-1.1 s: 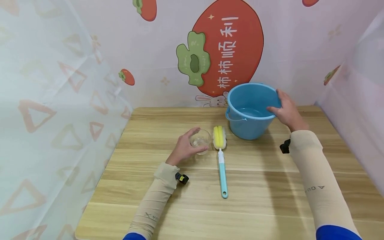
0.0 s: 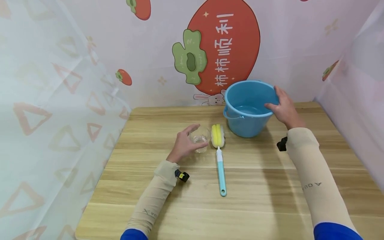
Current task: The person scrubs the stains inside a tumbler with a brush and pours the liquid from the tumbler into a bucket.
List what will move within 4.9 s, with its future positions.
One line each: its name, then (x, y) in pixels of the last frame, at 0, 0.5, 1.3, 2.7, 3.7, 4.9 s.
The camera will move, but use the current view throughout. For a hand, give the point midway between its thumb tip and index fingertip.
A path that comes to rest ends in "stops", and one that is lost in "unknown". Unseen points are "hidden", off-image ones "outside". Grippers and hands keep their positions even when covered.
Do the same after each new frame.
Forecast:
clear glass tumbler: (200, 139) (199, 131) (206, 106) (218, 87) (225, 85) (227, 80)
left hand: (201, 134) (201, 125) (208, 101) (223, 85) (230, 89) (241, 78)

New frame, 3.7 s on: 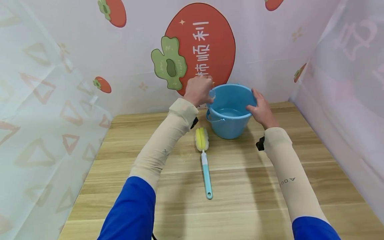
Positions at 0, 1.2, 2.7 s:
clear glass tumbler: (205, 89) (206, 84) (204, 80)
left hand: (210, 92) (219, 82) (208, 77)

